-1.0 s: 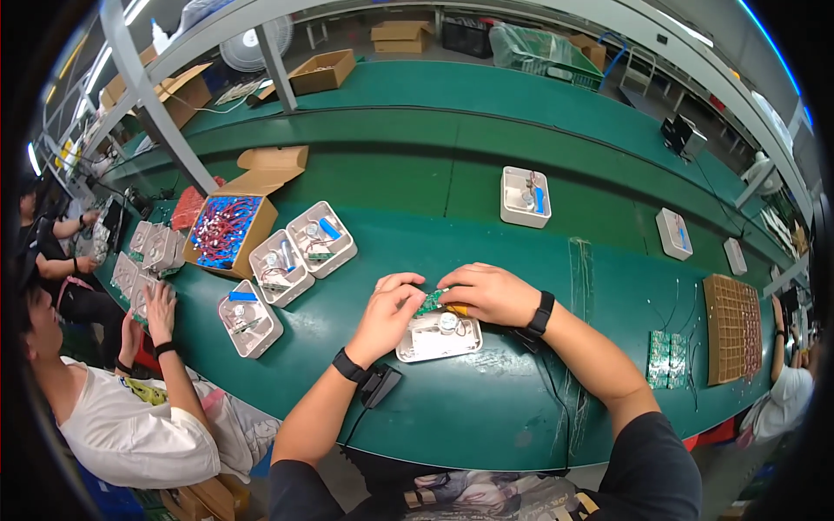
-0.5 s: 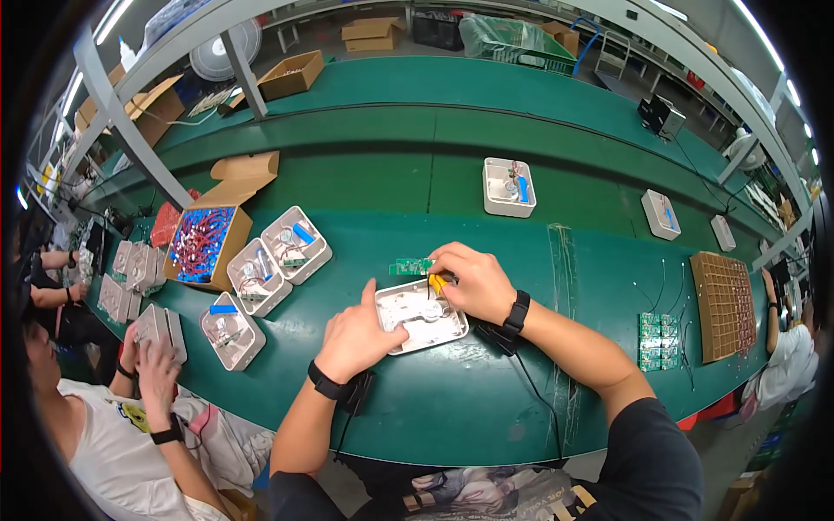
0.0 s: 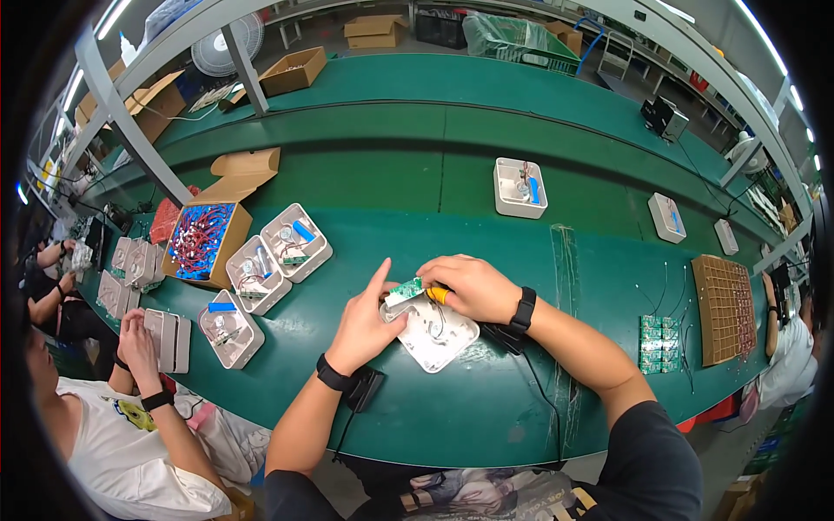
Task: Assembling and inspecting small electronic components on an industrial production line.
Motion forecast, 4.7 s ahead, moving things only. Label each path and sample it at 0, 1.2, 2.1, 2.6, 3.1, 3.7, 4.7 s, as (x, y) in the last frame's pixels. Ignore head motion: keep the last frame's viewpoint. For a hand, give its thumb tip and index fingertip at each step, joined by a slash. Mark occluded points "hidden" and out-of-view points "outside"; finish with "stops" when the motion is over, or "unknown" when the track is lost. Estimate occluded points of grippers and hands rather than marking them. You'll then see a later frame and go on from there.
white plastic housing with electronics: (433, 331) (436, 338) (434, 314) (437, 316) (434, 317) (430, 325) (434, 327)
left hand: (405, 316)/(391, 262) (409, 315)/(406, 310) (411, 306)/(400, 307) (414, 308)/(402, 310) (414, 309)/(403, 311) (404, 316)/(395, 315) (407, 316)/(396, 313)
right hand: (443, 294)/(426, 285) (443, 304)/(432, 301) (462, 300)/(448, 289) (471, 308)/(456, 299) (463, 317)/(448, 311) (462, 275)/(447, 255) (447, 310)/(439, 299)

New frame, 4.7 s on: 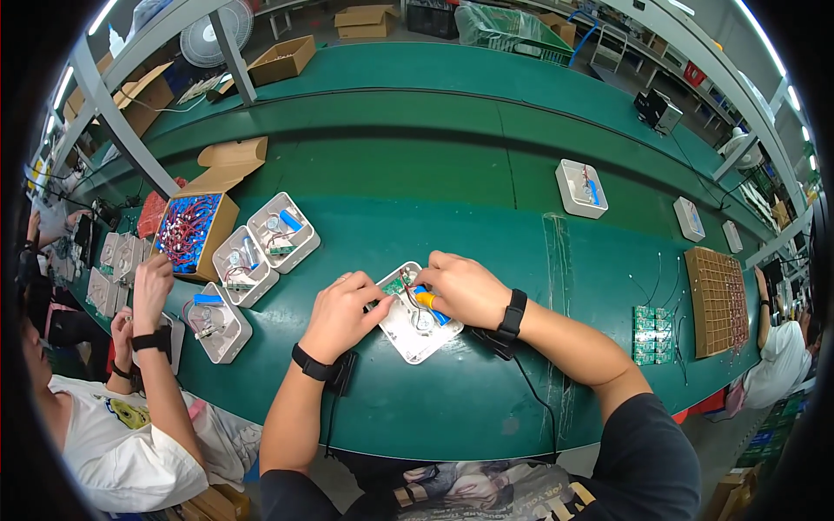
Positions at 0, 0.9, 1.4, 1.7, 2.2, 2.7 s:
white plastic housing with electronics: (417, 313) (465, 220) (479, 182) stops
white plastic housing with electronics: (283, 232) (304, 232) (409, 276) (402, 282) (404, 293) (405, 296)
left hand: (390, 302)/(380, 300) (343, 273)/(325, 245) (396, 313)/(397, 303) (383, 292)/(377, 272) (392, 296)/(384, 280) (394, 294)/(388, 281)
right hand: (431, 296)/(423, 285) (474, 263)/(477, 259) (438, 286)/(419, 267) (433, 311)/(415, 293) (430, 322)/(416, 299) (439, 327)/(427, 305)

